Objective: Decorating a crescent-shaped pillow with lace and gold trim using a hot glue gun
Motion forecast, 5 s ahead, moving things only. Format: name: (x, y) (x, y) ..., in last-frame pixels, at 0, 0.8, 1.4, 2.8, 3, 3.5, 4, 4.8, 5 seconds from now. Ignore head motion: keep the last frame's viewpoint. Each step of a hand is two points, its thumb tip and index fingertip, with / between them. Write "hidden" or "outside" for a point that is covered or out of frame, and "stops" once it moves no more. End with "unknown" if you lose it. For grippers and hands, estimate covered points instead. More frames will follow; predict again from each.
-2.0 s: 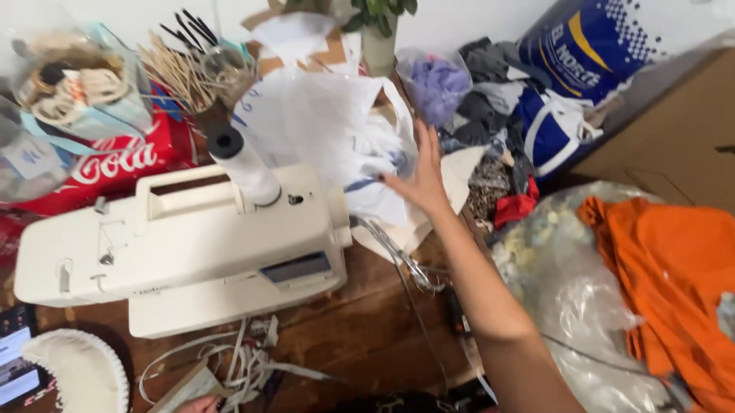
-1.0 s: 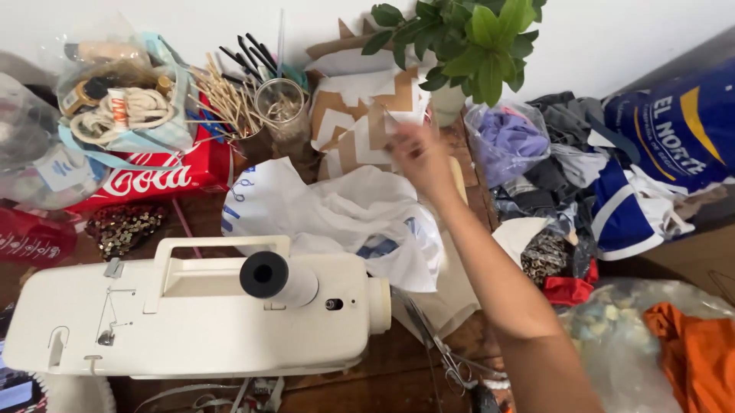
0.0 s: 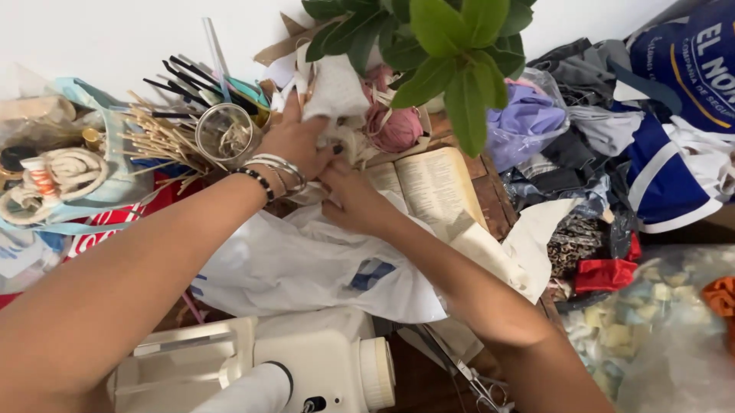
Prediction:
tan and white chevron fabric: (327, 98) (299, 89) (304, 87) (309, 87) (310, 89) (299, 82) (286, 90) (294, 81) (300, 93)
pink yarn ball: (396, 128) (371, 139) (382, 124) (399, 128) stops
frayed cream fabric strip: (354, 147) (354, 147) (354, 147) (347, 146) (346, 142) (343, 145) (341, 150) (385, 173) (457, 219)
left hand: (331, 152)/(330, 122) (329, 152)/(311, 124) (299, 144)/(308, 116) (302, 150)/(305, 122) (310, 151)/(308, 124) (309, 131)/(303, 109) (282, 133)/(285, 123) (281, 120)/(283, 108) (320, 136)/(346, 91)
right hand: (321, 202)/(311, 179) (379, 152)/(379, 120) (384, 132)/(387, 107) (353, 172)/(350, 163) (323, 182)/(328, 175) (334, 159)/(326, 152) (361, 119)/(341, 120) (495, 169)/(508, 153) (688, 234)/(664, 184)

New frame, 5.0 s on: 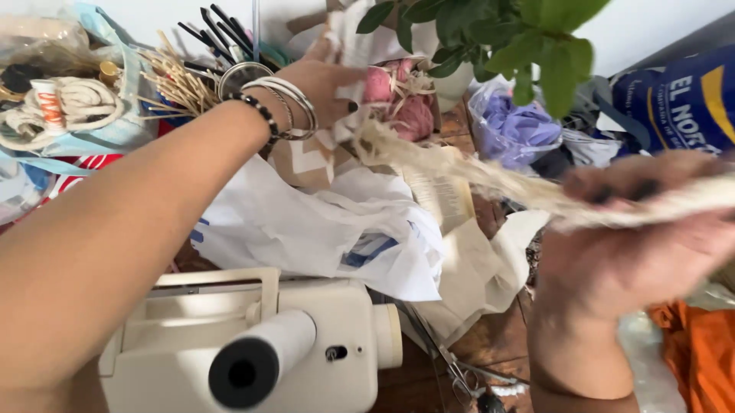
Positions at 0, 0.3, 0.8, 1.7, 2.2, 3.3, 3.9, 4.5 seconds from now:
tan and white chevron fabric: (333, 63) (348, 112) (348, 112) hidden hidden hidden hidden hidden
frayed cream fabric strip: (505, 184) (617, 322) outside outside outside outside outside outside
left hand: (346, 109)/(376, 71) (345, 104)/(359, 104) outside outside outside outside outside outside
right hand: (710, 206)/(695, 164) outside unknown

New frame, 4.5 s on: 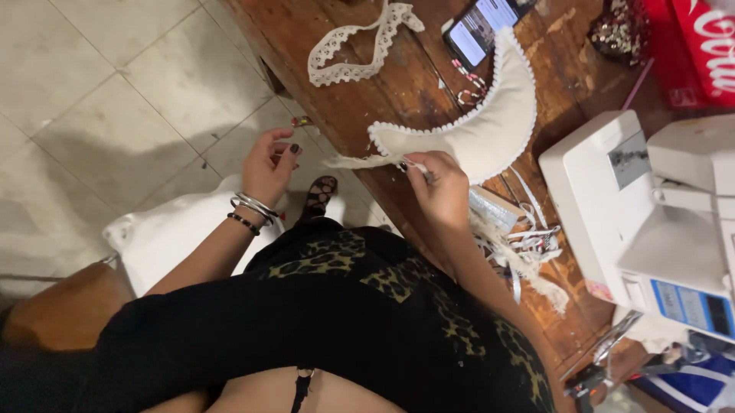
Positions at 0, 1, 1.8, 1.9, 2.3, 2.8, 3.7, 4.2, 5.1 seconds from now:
frayed cream fabric strip: (396, 162) (402, 160) (378, 178) (368, 179) (344, 168) (353, 171) (397, 222) (442, 218) (599, 186)
crescent-shaped cream pillow: (488, 128) (488, 128) (488, 128) (488, 128) (488, 128) (487, 144) (501, 130) (535, 133) outside
left hand: (294, 148)/(293, 134) (328, 137)/(338, 134) (368, 141)/(371, 132) (369, 142)/(368, 137) (369, 136)/(366, 132) (381, 141)/(377, 135) (427, 211)/(427, 199) (474, 204)/(478, 200) outside
right hand: (409, 163)/(406, 157) (423, 160)/(420, 158) (391, 198)/(389, 193) (378, 198)/(378, 197) (343, 197)/(348, 206) (417, 186)/(408, 191) (434, 214)/(430, 217) (467, 239)/(462, 233) (643, 193)/outside

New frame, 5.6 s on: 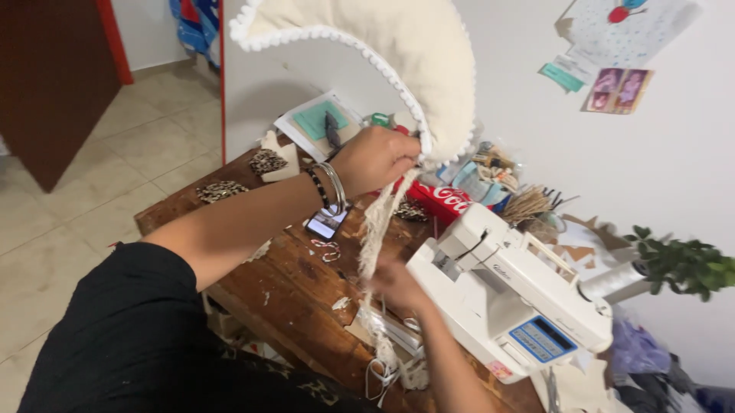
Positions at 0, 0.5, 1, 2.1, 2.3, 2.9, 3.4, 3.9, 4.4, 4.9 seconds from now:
frayed cream fabric strip: (373, 241) (338, 335) (311, 343) (511, 360) (524, 391) (475, 399) stops
crescent-shaped cream pillow: (408, 40) (398, 229) (375, 260) (369, 259) (369, 259) (369, 259) (369, 259) (369, 259) (369, 259) (365, 265)
silver ribbon on cardboard card: (390, 333) (390, 333) (390, 333) (390, 333) (390, 333) (376, 338) (388, 325) (380, 318) (395, 323) (394, 295)
left hand: (412, 164)/(410, 165) (337, 326)/(347, 309) (305, 335)/(309, 342) (502, 347)/(505, 348) (524, 408)/(520, 399) outside/(354, 394) (374, 372)/(379, 366) (349, 365)/(352, 364) (306, 324)/(317, 322) (307, 293)/(308, 296)
right hand: (366, 277)/(361, 256) (404, 255)/(393, 249) (376, 277)/(377, 282) (556, 388)/(568, 389) (556, 391)/(560, 387) outside/(447, 400) (376, 383)/(371, 352) (416, 347)/(416, 345) (467, 351)/(467, 342) (336, 304)/(332, 313)

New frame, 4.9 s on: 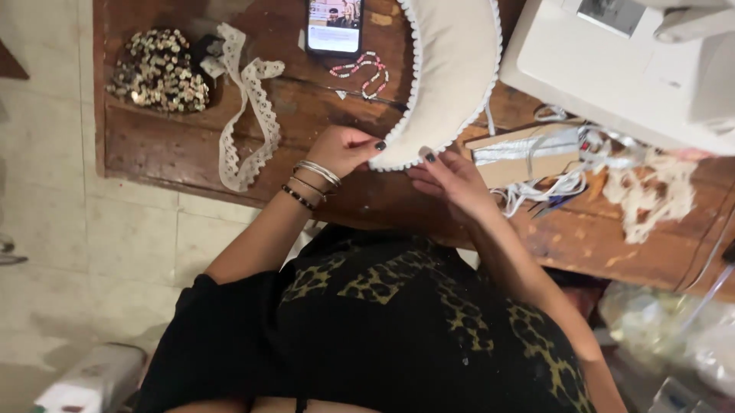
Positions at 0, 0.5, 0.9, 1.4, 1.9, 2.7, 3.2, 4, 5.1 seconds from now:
crescent-shaped cream pillow: (454, 63) (449, 74) (450, 75) (448, 80) (444, 48) (470, 95) (491, 157) (443, 170) (437, 199)
left hand: (379, 144)/(380, 139) (391, 154)/(390, 145) (385, 155)/(386, 149) (388, 149)/(386, 145) (390, 151)/(391, 145) (451, 162)/(453, 89) (434, 211)/(437, 153) (402, 203)/(417, 148) (399, 217)/(416, 173)
right hand: (427, 155)/(423, 154) (409, 137)/(413, 140) (410, 135)/(413, 138) (406, 141)/(409, 142) (409, 151)/(411, 153) (435, 187)/(462, 146) (580, 138)/(556, 116) outside (533, 150)/(520, 156)

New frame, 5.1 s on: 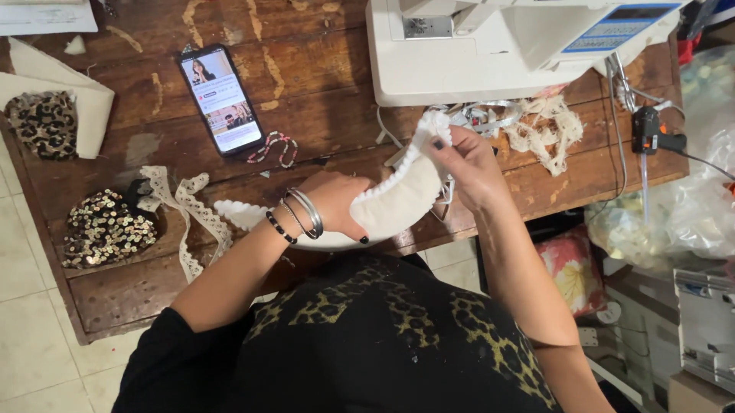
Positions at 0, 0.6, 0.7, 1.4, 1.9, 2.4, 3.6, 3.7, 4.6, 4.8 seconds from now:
crescent-shaped cream pillow: (385, 212) (384, 211) (385, 210) (433, 109) (446, 107) (443, 123) (661, 164) (652, 161) (702, 133) (702, 133)
black hot glue gun: (651, 132) (651, 132) (651, 132) (651, 132) (651, 132) (651, 132) (678, 125) (667, 124) outside outside
short white pom-pom trim scrap: hidden hidden hidden hidden hidden (665, 100) (665, 100) (665, 100) (728, 76) outside
left hand: (365, 242)/(363, 201) (361, 238)/(364, 201) (360, 238)/(365, 201) (410, 130)/(417, 108) (391, 146)/(388, 136) (387, 125)/(377, 110) (606, 199)/(576, 165) (602, 193)/(574, 163) (663, 120)/(669, 99) (716, 102)/outside
right hand: (432, 140)/(429, 149) (420, 173)/(427, 159) (421, 175)/(430, 161) (419, 185)/(431, 145) (425, 186)/(445, 149) (420, 195)/(442, 157) (683, 150)/(698, 112) (671, 146)/(680, 107) outside/(731, 130) outside

